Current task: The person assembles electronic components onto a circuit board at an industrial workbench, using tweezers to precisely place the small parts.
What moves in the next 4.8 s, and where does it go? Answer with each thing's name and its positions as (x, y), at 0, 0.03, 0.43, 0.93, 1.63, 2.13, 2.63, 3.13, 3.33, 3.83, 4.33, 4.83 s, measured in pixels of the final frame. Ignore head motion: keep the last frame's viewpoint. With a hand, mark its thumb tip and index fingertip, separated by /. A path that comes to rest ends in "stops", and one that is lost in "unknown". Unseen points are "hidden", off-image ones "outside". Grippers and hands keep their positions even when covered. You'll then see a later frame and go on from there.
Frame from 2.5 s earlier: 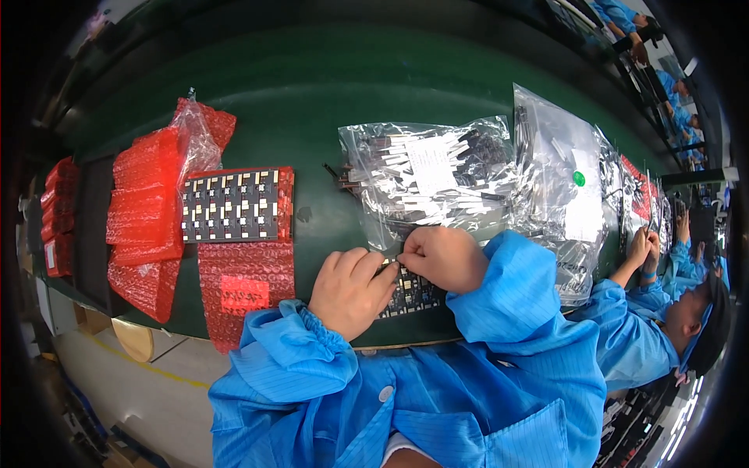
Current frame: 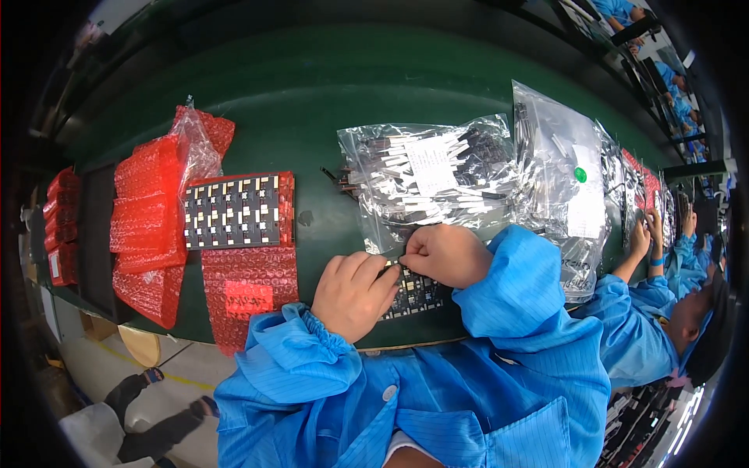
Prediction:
black circuit board panel: (410, 295) (409, 295) (411, 295) (409, 295) (410, 288) (405, 291) (393, 289) (393, 289) (393, 289) (393, 289) (393, 289) (403, 288)
black and white flex cable: (396, 262) (395, 262) (397, 265) (397, 263) (440, 250) (440, 250) hidden hidden hidden hidden hidden hidden
black and white flex cable: hidden hidden hidden hidden hidden hidden hidden (333, 184) (324, 205) (289, 279) (401, 296) (408, 259)
left hand: (388, 291)/(396, 270) (388, 291)/(397, 270) (390, 291)/(396, 269) (388, 291)/(395, 270) (384, 287)/(397, 263) (387, 294)/(396, 267) (316, 175)/(322, 156) (300, 193)/(305, 191) (265, 245)/(270, 240) (211, 342)/(213, 329) (385, 303)/(381, 287) (383, 295)/(385, 278)
right hand: (405, 262)/(413, 255) (405, 262)/(413, 256) (406, 263)/(414, 257) (407, 263)/(413, 257) (548, 144)/(636, 89) (463, 228)/(465, 163) (425, 258)/(412, 214) (425, 256)/(412, 214) (427, 254)/(415, 215) (437, 247)/(425, 212) (418, 298)/(406, 272) (413, 268)/(411, 250)

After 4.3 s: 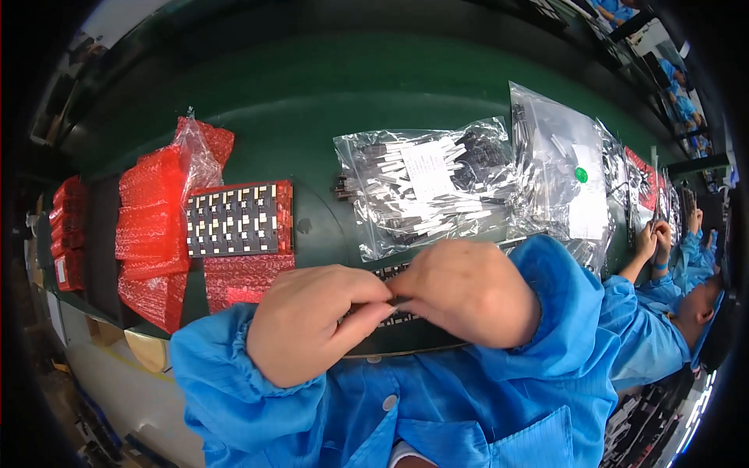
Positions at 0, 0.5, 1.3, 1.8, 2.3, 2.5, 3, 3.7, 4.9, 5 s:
black and white flex cable: (396, 304) (408, 267) (401, 281) (412, 266) (411, 269) (398, 272) (395, 272) (392, 273) (473, 237) (473, 237)
left hand: (380, 311)/(375, 296) (383, 302)/(384, 286) (365, 293)/(365, 285) (361, 293)/(358, 284) (377, 306)/(380, 288) (384, 305)/(387, 286) (384, 303)/(386, 283) (384, 305)/(388, 281) (348, 243)/(335, 220) (351, 244)/(336, 223)
right hand: (413, 306)/(400, 280) (412, 275)/(410, 258) (433, 288)/(427, 270) (475, 263)/(472, 239) (416, 273)/(418, 264) (405, 274)/(411, 267) (403, 273)/(411, 266) (400, 271)/(410, 267) (425, 279)/(426, 254) (433, 277)/(435, 253)

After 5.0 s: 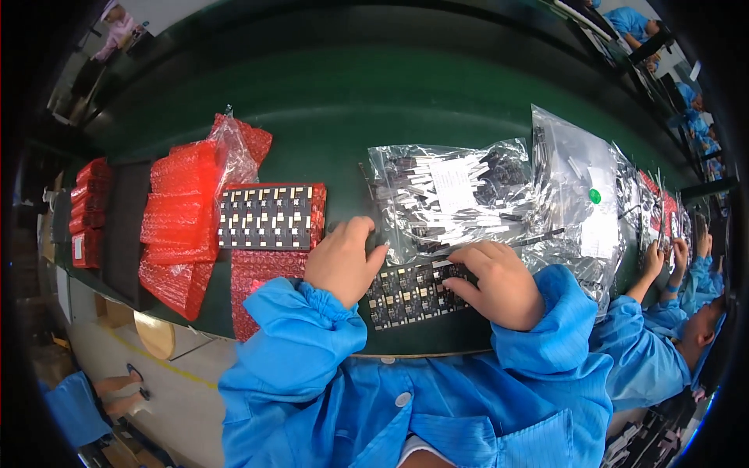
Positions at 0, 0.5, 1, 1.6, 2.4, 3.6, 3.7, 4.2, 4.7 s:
black and white flex cable: (373, 208) (385, 255) (357, 281) (348, 293) (409, 325) (405, 279) stops
left hand: (378, 248)/(365, 227) (386, 270)/(369, 239) (375, 292)/(367, 273) (375, 285)/(375, 274) (426, 332)/(421, 320) (400, 311)/(399, 288) (401, 311)/(398, 289) unknown
right hand: (453, 284)/(456, 261) (423, 265)/(409, 256) (417, 292)/(406, 289) (430, 283)/(425, 270) (420, 335)/(416, 317) (411, 278)/(415, 273) stops

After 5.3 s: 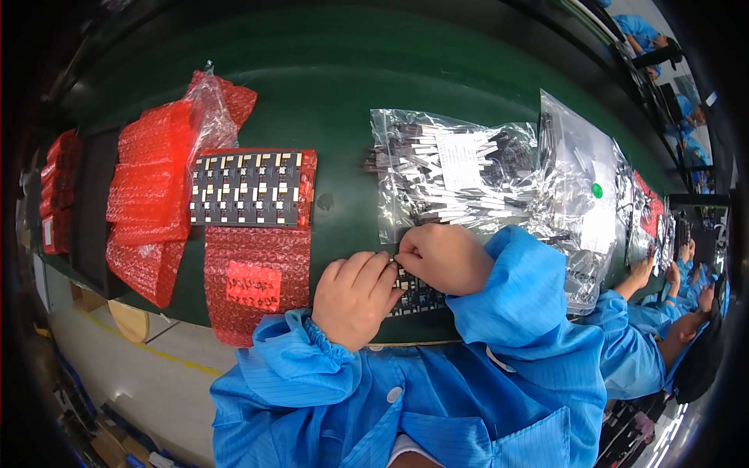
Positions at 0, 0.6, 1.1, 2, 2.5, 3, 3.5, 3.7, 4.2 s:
black circuit board panel: (414, 294) (413, 302) (433, 291) (433, 291) (433, 291) (401, 287) (396, 290) stops
black and white flex cable: (394, 257) (395, 259) (536, 243) hidden hidden hidden hidden hidden hidden
black and white flex cable: hidden hidden (365, 159) (283, 217) (395, 331) (400, 260) (380, 259) stops
left hand: (391, 295)/(393, 268) (393, 294)/(393, 270) (360, 169)/(353, 152) (164, 266)/(149, 227) (372, 321)/(371, 316) (363, 298)/(365, 278) (369, 292)/(370, 272) stops
right hand: (403, 259)/(408, 255) (405, 266)/(412, 259) (427, 250)/(429, 220) (457, 234)/(455, 197) (394, 329)/(394, 303) (408, 259)/(414, 253) (388, 260)/(394, 257) stops

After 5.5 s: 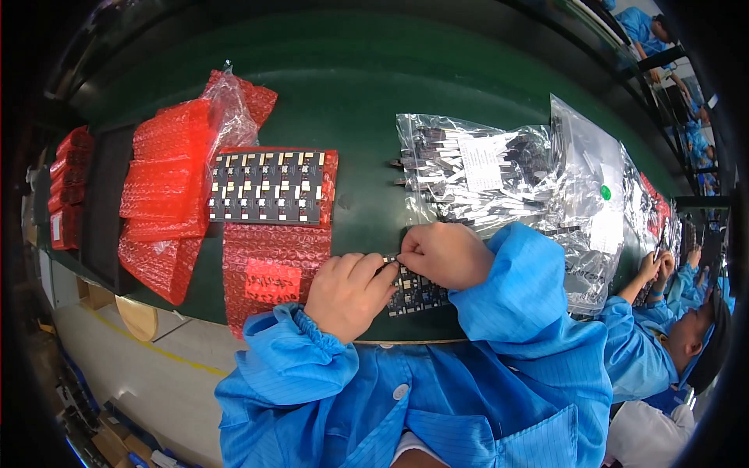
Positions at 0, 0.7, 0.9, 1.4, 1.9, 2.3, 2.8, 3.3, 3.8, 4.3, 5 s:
black circuit board panel: (413, 290) (416, 287) (424, 282) (437, 282) (433, 276) (432, 280) (439, 281) (439, 281) (427, 273) (413, 273) (413, 272)
black and white flex cable: (396, 259) (409, 251) (458, 246) (478, 246) stops
black and white flex cable: hidden hidden hidden hidden hidden hidden (397, 186) (445, 313) (480, 265) (464, 273) (462, 272)
left hand: (388, 292)/(394, 267) (385, 290)/(392, 266) (385, 291)/(395, 264) (373, 291)/(384, 261) (392, 335)/(402, 296) (377, 235)/(373, 208) (357, 189)/(351, 176) (396, 357)/(426, 352) (444, 312)/(458, 290) (445, 306)/(459, 281) (446, 303)/(459, 279)
right hand: (406, 258)/(410, 255) (421, 257)/(424, 245) (449, 255)/(450, 239) (485, 283)/(488, 268) (478, 294)/(482, 277) (480, 290)/(481, 269) (457, 239)/(458, 205) (508, 278)/(528, 238) (487, 270)/(489, 261) (470, 275)/(476, 272) (468, 274)/(475, 273)

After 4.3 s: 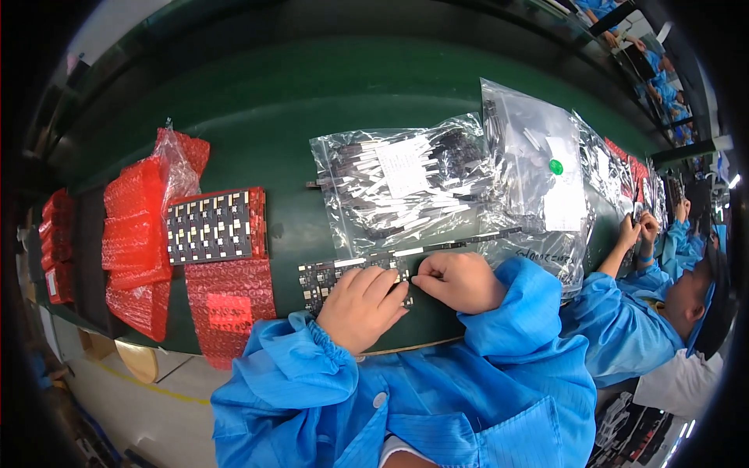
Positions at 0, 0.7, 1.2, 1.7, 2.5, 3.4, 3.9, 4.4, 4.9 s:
black and white flex cable: hidden hidden hidden hidden (313, 190) (397, 284) stops
left hand: (396, 314)/(403, 288) (397, 311)/(403, 286) (398, 311)/(405, 286) (373, 288)/(375, 263) (253, 198)/(241, 177) (379, 304)/(381, 289) stops
right hand: (418, 279)/(426, 276) (417, 279)/(426, 276) (415, 278)/(426, 275) (417, 284)/(425, 277) (425, 277)/(429, 262) (402, 284)/(405, 277) (403, 283)/(410, 281) stops

